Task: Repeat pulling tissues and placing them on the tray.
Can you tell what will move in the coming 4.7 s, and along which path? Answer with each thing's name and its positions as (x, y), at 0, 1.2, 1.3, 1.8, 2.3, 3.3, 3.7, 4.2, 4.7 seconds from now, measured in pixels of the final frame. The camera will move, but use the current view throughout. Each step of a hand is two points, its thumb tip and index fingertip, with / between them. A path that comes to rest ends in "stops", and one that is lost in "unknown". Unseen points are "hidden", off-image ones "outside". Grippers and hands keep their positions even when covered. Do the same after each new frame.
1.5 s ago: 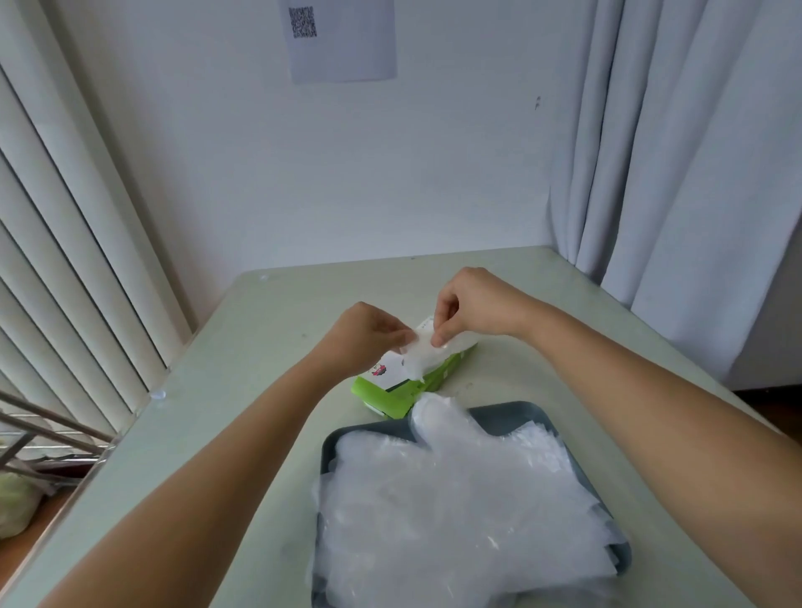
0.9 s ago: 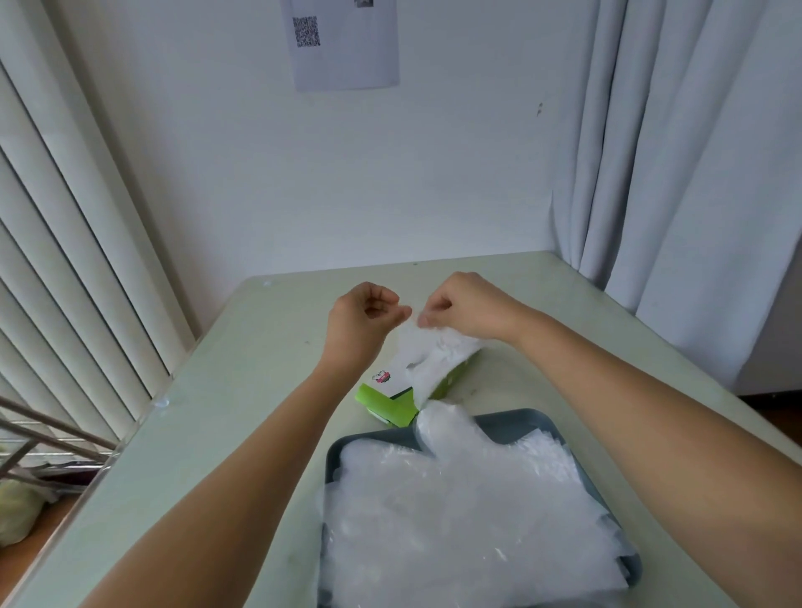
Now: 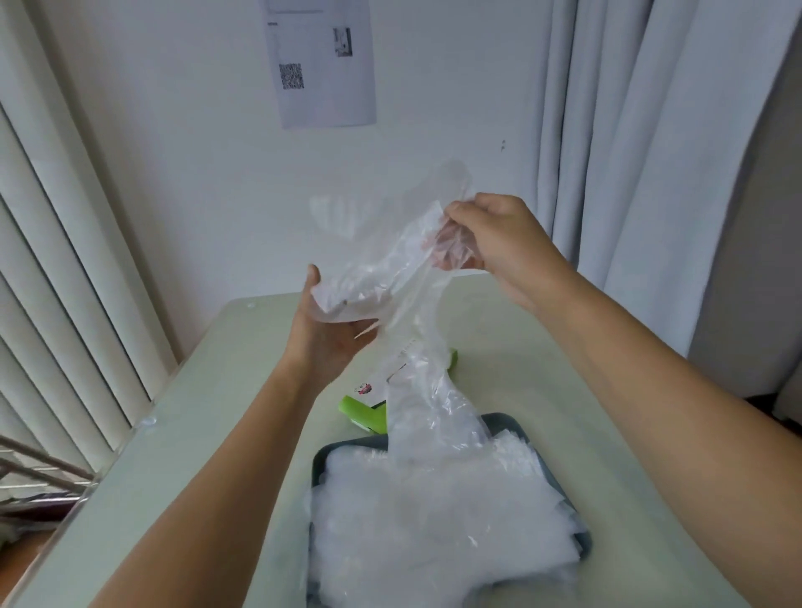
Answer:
clear plastic glove: (391, 257) (425, 526) (423, 524) (427, 514) (441, 520) stops
bunch of clear plastic gloves: (424, 395) (424, 395) (424, 395) (424, 395) (424, 395) (438, 393) (445, 371) (467, 369) (472, 383)
left hand: (324, 268)/(373, 279) (339, 530)/(327, 526) (315, 477)/(293, 479) (479, 544)/(456, 475) (475, 552)/(444, 479) (364, 389)/(367, 378) (460, 426)/(447, 389) (427, 374)/(416, 401) (466, 338)/(454, 362)
right hand: (452, 214)/(441, 229) (525, 480)/(525, 501) (523, 481)/(525, 510) (534, 488)/(540, 513) (462, 508)/(459, 464) (449, 375)/(463, 373) (477, 350)/(487, 363) (485, 327)/(480, 335) (468, 344)/(454, 334)

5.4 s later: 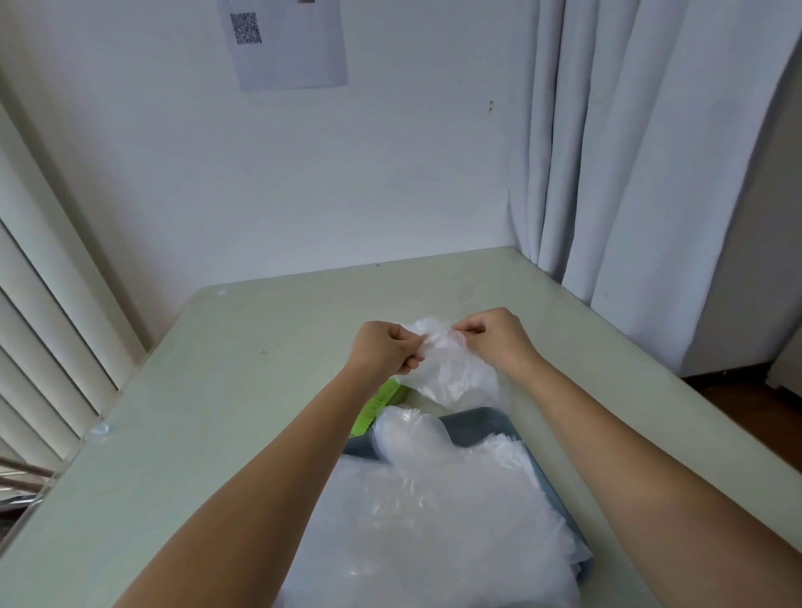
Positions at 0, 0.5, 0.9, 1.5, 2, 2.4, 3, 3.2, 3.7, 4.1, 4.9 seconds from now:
clear plastic glove: (439, 351) (385, 311) (384, 315) (423, 344) (441, 428) (420, 395) (421, 530) (423, 526) (414, 529) (433, 524) (431, 535)
bunch of clear plastic gloves: (454, 374) (470, 362) (490, 373) stops
left hand: (423, 339)/(418, 353) (345, 260)/(348, 281) (369, 234)/(391, 249) (423, 335)/(425, 314) (396, 423)/(433, 449) (363, 394)/(317, 396) (347, 557)/(350, 569) (342, 581)/(344, 578) (367, 440)/(364, 470) (467, 515)/(460, 507) (449, 555)/(433, 459)
right hand: (451, 334)/(447, 332) (488, 344)/(495, 359) (376, 367)/(387, 226) (448, 298)/(418, 320) (503, 394)/(477, 419) (480, 379)/(477, 367) (557, 522)/(522, 554) (546, 516)/(518, 544) (544, 506)/(490, 492) (538, 505)/(494, 493) (381, 518)/(389, 465)

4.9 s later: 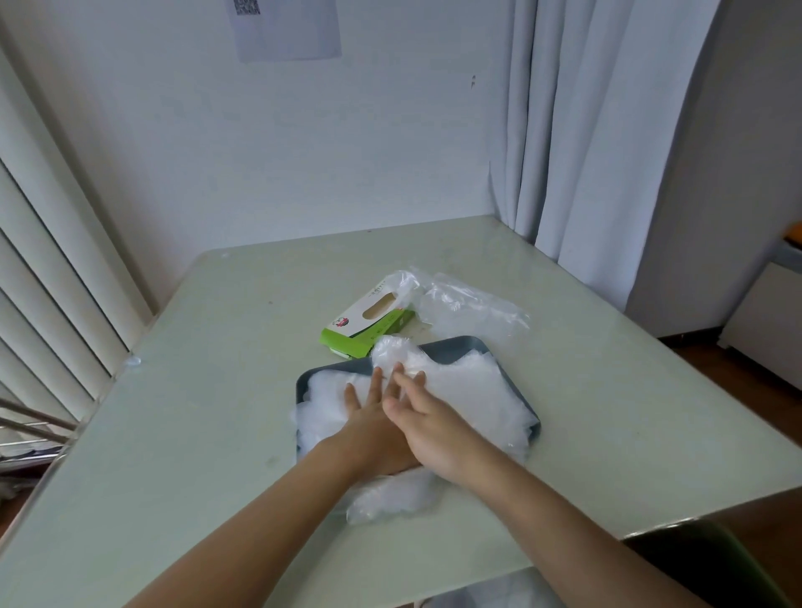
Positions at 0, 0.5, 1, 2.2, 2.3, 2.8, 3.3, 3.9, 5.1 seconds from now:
clear plastic glove: hidden hidden hidden hidden hidden (492, 316) (508, 256) (445, 299) (422, 419)
left hand: (435, 436)/(422, 371) (393, 460)/(367, 379) (313, 442)/(288, 376) (485, 336)/(479, 328) (491, 345)/(480, 333) (478, 318)/(475, 324) (476, 259)/(463, 268) (379, 290)/(383, 302) (406, 471)/(404, 457)
right hand: (384, 397)/(388, 368) (452, 419)/(457, 361) (488, 350)/(479, 331) (508, 366)/(501, 350) (510, 354)/(509, 350) (512, 313)/(519, 316) (541, 222)/(534, 235) (506, 246)/(493, 271) (466, 371)/(491, 384)

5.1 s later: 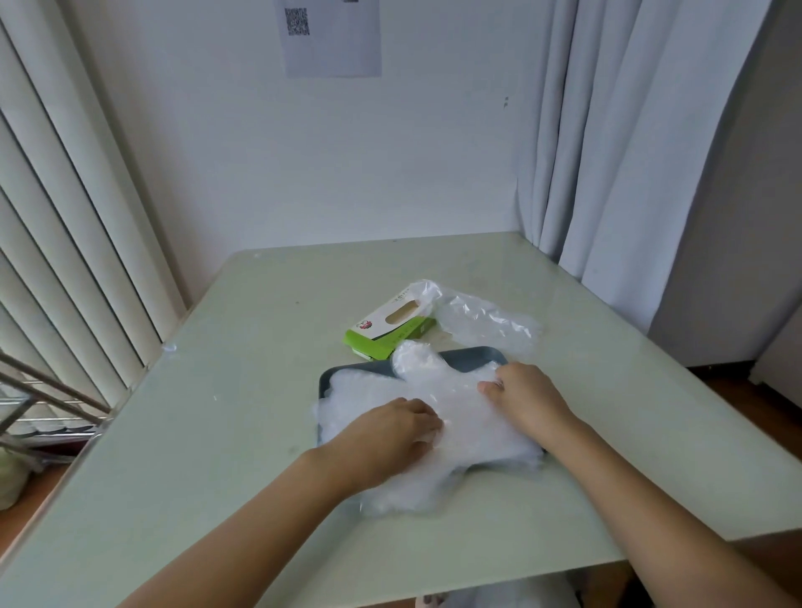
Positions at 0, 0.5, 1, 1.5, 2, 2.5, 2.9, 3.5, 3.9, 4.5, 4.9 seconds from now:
clear plastic glove: hidden hidden hidden hidden hidden hidden hidden hidden hidden (515, 294) (496, 224)
bunch of clear plastic gloves: (482, 322) (482, 322) (482, 322) (482, 322) (482, 322) (482, 322) (482, 322) (476, 322) (479, 314) (509, 330) (476, 315)
left hand: (421, 471)/(420, 458) (436, 457)/(449, 415) (431, 457)/(448, 416) (439, 509)/(446, 411) (387, 451)/(384, 395) (437, 399)/(435, 361) (404, 369)/(390, 364) (437, 312)/(441, 301) (468, 338)/(465, 333) (504, 302)/(497, 298) (471, 219)/(471, 229)
right hand: (484, 381)/(509, 395) (476, 388)/(458, 395) (436, 396)/(433, 396) (431, 417)/(420, 348) (441, 424)/(408, 341) (440, 422)/(414, 330) (467, 384)/(463, 322) (511, 336)/(529, 331) (521, 308)/(521, 306) (527, 282)/(524, 290) (487, 337)/(489, 337)

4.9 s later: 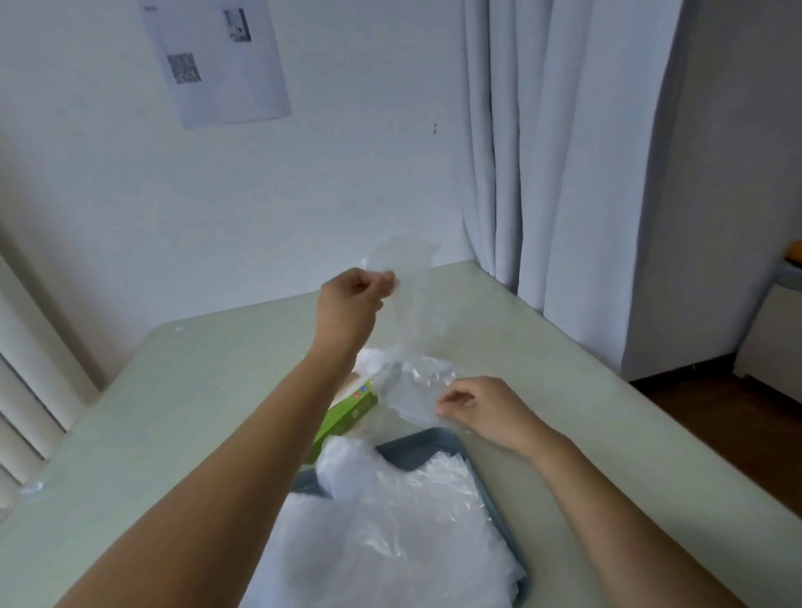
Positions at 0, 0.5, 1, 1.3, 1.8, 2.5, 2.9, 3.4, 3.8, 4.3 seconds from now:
clear plastic glove: (407, 288) (341, 291) (336, 379) (345, 437) (373, 541) (374, 558) (348, 578) stops
bunch of clear plastic gloves: (417, 386) (431, 400) stops
left hand: (389, 273)/(389, 288) (342, 234)/(360, 260) (314, 410)/(323, 380) (286, 458)/(273, 489) (303, 540)/(287, 529) (387, 579)/(384, 502) (387, 582)/(375, 499) outside/(268, 519) (262, 495)/(254, 448) (404, 413)/(407, 401)
right hand: (434, 410)/(438, 409) (383, 305)/(432, 214) (334, 283)/(347, 306) (397, 367)/(402, 388) (452, 481)/(454, 503) (457, 502)/(416, 497) (353, 516)/(333, 478) (367, 586)/(379, 482) (459, 434)/(448, 423) (474, 417)/(475, 425)

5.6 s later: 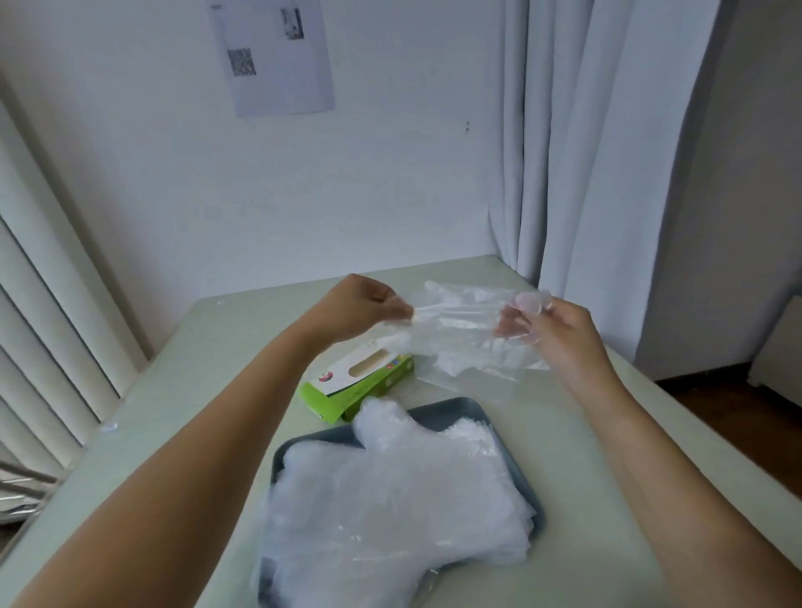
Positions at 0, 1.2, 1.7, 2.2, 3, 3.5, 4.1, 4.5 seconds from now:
clear plastic glove: (466, 323) (387, 366) (375, 380) (403, 497) (386, 496) (394, 465) (385, 500) (404, 501)
left hand: (411, 313)/(402, 326) (296, 354)/(314, 372) (297, 384)/(297, 386) (318, 532)/(342, 525) (299, 494)/(305, 489) (297, 429)/(291, 456) (296, 451)/(284, 452) (399, 519)/(408, 476)
right hand: (514, 298)/(502, 316) (459, 304)/(445, 326) (455, 389)/(456, 377) (483, 520)/(487, 521) (470, 498)/(480, 501) (478, 396)/(479, 414) (461, 444)/(475, 458) (455, 437)/(467, 449)

